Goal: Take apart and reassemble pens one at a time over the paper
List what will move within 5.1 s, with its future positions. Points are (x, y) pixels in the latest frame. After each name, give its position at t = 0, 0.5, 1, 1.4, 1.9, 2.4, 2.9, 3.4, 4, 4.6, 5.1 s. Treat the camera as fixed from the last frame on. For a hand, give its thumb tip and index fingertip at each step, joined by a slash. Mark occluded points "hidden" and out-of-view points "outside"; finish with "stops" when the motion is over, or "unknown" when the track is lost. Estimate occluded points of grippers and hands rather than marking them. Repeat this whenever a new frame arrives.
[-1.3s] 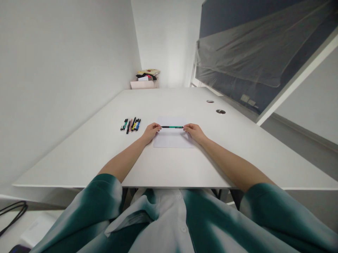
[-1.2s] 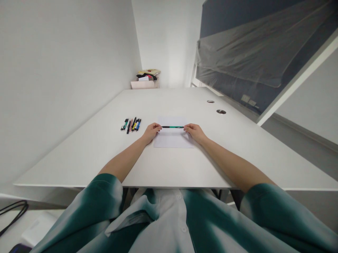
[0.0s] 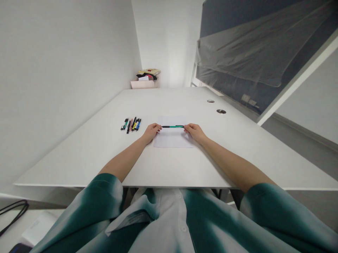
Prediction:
left hand: (163, 125)/(161, 129) (163, 124)/(161, 129) (164, 125)/(161, 130) (164, 125)/(161, 130) (164, 125)/(162, 130) (164, 124)/(162, 131) (164, 125)/(162, 131) (163, 124)/(160, 132) (163, 124)/(161, 131) (164, 129)/(163, 128) (167, 132)/(168, 133)
right hand: (182, 125)/(184, 130) (182, 124)/(184, 130) (183, 124)/(185, 130) (183, 124)/(185, 130) (183, 124)/(185, 131) (184, 124)/(185, 131) (184, 124)/(185, 132) (184, 124)/(185, 133) (183, 124)/(185, 132) (183, 128)/(184, 127) (178, 133)/(175, 133)

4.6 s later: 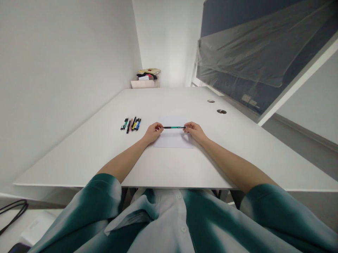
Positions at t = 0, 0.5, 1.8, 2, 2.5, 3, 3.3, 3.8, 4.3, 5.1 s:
left hand: (164, 129)/(163, 128) (167, 132)/(168, 133) (167, 128)/(164, 135) (166, 129)/(167, 131) (167, 132)/(169, 131) (167, 131)/(168, 131) (167, 131)/(168, 132) (167, 133)/(169, 130) (167, 132)/(168, 132) (168, 134)/(169, 133)
right hand: (183, 128)/(184, 127) (178, 133)/(175, 133) stops

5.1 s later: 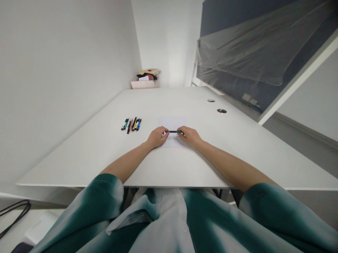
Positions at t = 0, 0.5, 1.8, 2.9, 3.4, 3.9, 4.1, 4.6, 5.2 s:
thin ink refill: hidden hidden (169, 129) (171, 133) (173, 133) (178, 134) stops

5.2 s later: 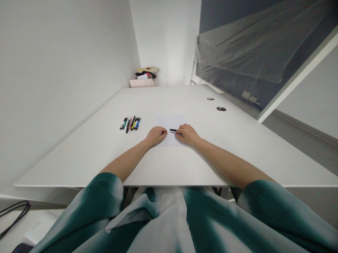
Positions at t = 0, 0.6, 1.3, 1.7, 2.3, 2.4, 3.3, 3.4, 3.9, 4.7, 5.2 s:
left hand: (166, 134)/(167, 134) (166, 134)/(168, 133) (158, 128)/(159, 127) (154, 129)/(155, 126) (154, 129)/(156, 126) (154, 129)/(156, 127) (154, 129)/(155, 126) (154, 129)/(155, 126) (154, 129)/(155, 126) (154, 128)/(155, 125) (172, 135)/(173, 134)
right hand: (176, 135)/(175, 134) (177, 134)/(177, 134) (185, 126)/(183, 127) (191, 127)/(190, 126) (191, 127)/(190, 126) (191, 127)/(190, 126) (185, 128)/(184, 128) (182, 131)/(181, 131) (177, 134)/(177, 135) (177, 133)/(177, 135) (174, 134)/(173, 135)

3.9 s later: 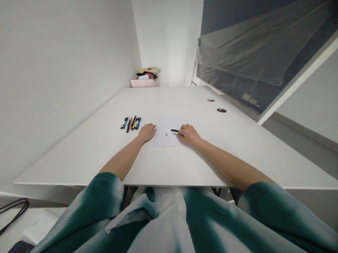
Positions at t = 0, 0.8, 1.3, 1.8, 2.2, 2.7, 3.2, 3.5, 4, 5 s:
left hand: (155, 129)/(156, 126) (155, 129)/(156, 125) (173, 136)/(173, 135) (167, 133)/(168, 133) (167, 133)/(168, 133) stops

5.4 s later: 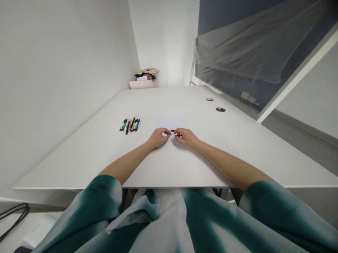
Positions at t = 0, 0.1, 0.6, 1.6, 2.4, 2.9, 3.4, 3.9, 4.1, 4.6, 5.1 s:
green and black pen barrel: (173, 130) (173, 130) (173, 130) (173, 130) (179, 130) (181, 128) (181, 128) (178, 130) stops
thin ink refill: (174, 135) (174, 135) (174, 135) (174, 133) (166, 127) (164, 127) (164, 127) (167, 130) (167, 131) (168, 131) hidden
left hand: (169, 136)/(171, 135) (169, 136)/(170, 134) (169, 136)/(171, 135) (168, 134)/(171, 134) (159, 129)/(161, 129) (157, 129)/(159, 128) (157, 129)/(159, 129) (163, 132)/(164, 131) (165, 132)/(167, 131) stops
right hand: (176, 137)/(173, 135) (177, 137)/(173, 136) (175, 136)/(173, 137) (175, 135)/(173, 135) (181, 131)/(179, 131) (183, 130)/(181, 129) (184, 130)/(181, 129) (180, 132)/(177, 131) stops

